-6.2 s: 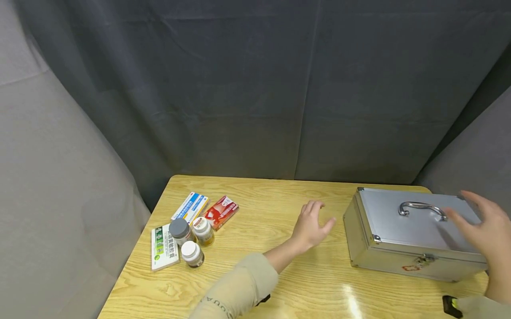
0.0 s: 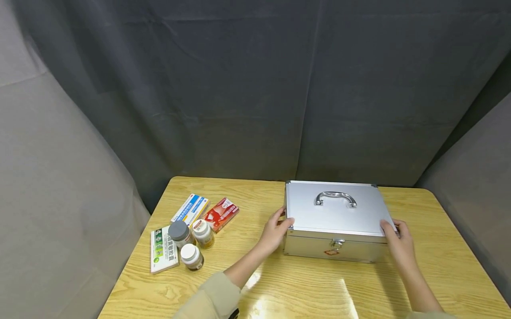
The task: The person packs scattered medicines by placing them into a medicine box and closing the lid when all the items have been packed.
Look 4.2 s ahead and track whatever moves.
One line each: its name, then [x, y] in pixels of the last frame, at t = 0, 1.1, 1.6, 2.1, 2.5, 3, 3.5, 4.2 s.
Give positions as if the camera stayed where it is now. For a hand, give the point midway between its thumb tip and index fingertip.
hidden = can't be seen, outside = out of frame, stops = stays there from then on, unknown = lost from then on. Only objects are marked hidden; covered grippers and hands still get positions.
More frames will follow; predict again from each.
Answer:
silver metal medicine box: [336, 222] [310, 219] [301, 219] [296, 221] stops
left hand: [296, 210] [271, 209] [263, 209] [257, 210] [255, 212] [255, 212] [256, 214] [259, 219]
right hand: [388, 219] [362, 217] [353, 218] [347, 218] [345, 220] [346, 219] [345, 218] [343, 224]

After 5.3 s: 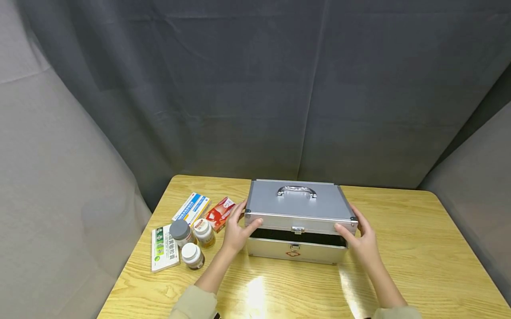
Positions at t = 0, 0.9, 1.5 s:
left hand: [261, 208] [264, 183] [265, 171]
right hand: [348, 213] [347, 190] [348, 175]

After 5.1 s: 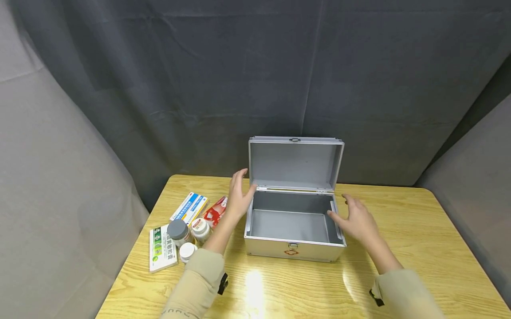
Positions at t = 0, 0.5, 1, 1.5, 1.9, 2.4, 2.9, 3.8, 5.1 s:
pill bottle with red-marked white cap: [201, 230] [201, 230] [201, 230] [201, 230] [201, 230] [204, 231] [204, 231] [207, 230] [240, 199]
left hand: [259, 177] [251, 196] [231, 208] [217, 216] [213, 220] [214, 221] [214, 222] [218, 221] [249, 193]
right hand: [341, 201] [338, 214] [339, 217] stops

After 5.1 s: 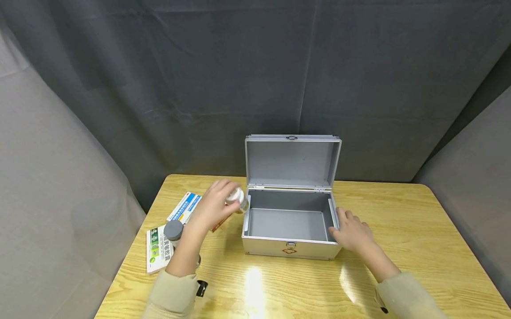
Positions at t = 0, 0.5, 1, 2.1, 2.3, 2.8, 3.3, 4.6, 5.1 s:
pill bottle with red-marked white cap: [237, 199] [265, 199] [287, 204] [309, 213] [311, 213] [313, 215] [314, 214] stops
left hand: [246, 193] [276, 191] [299, 196] [323, 207] [325, 206] [327, 208] [328, 206] [328, 204] [324, 205]

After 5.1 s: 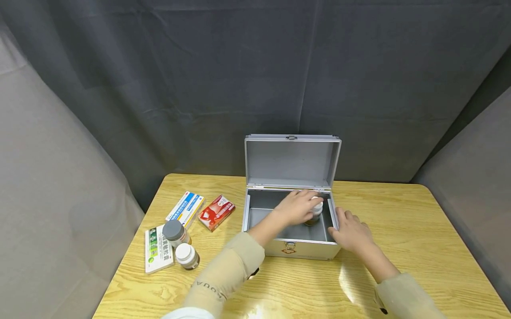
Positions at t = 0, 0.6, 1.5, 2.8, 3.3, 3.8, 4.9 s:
left hand: [324, 206] [312, 205] [267, 201] [204, 206] [191, 215] [190, 220] [191, 222]

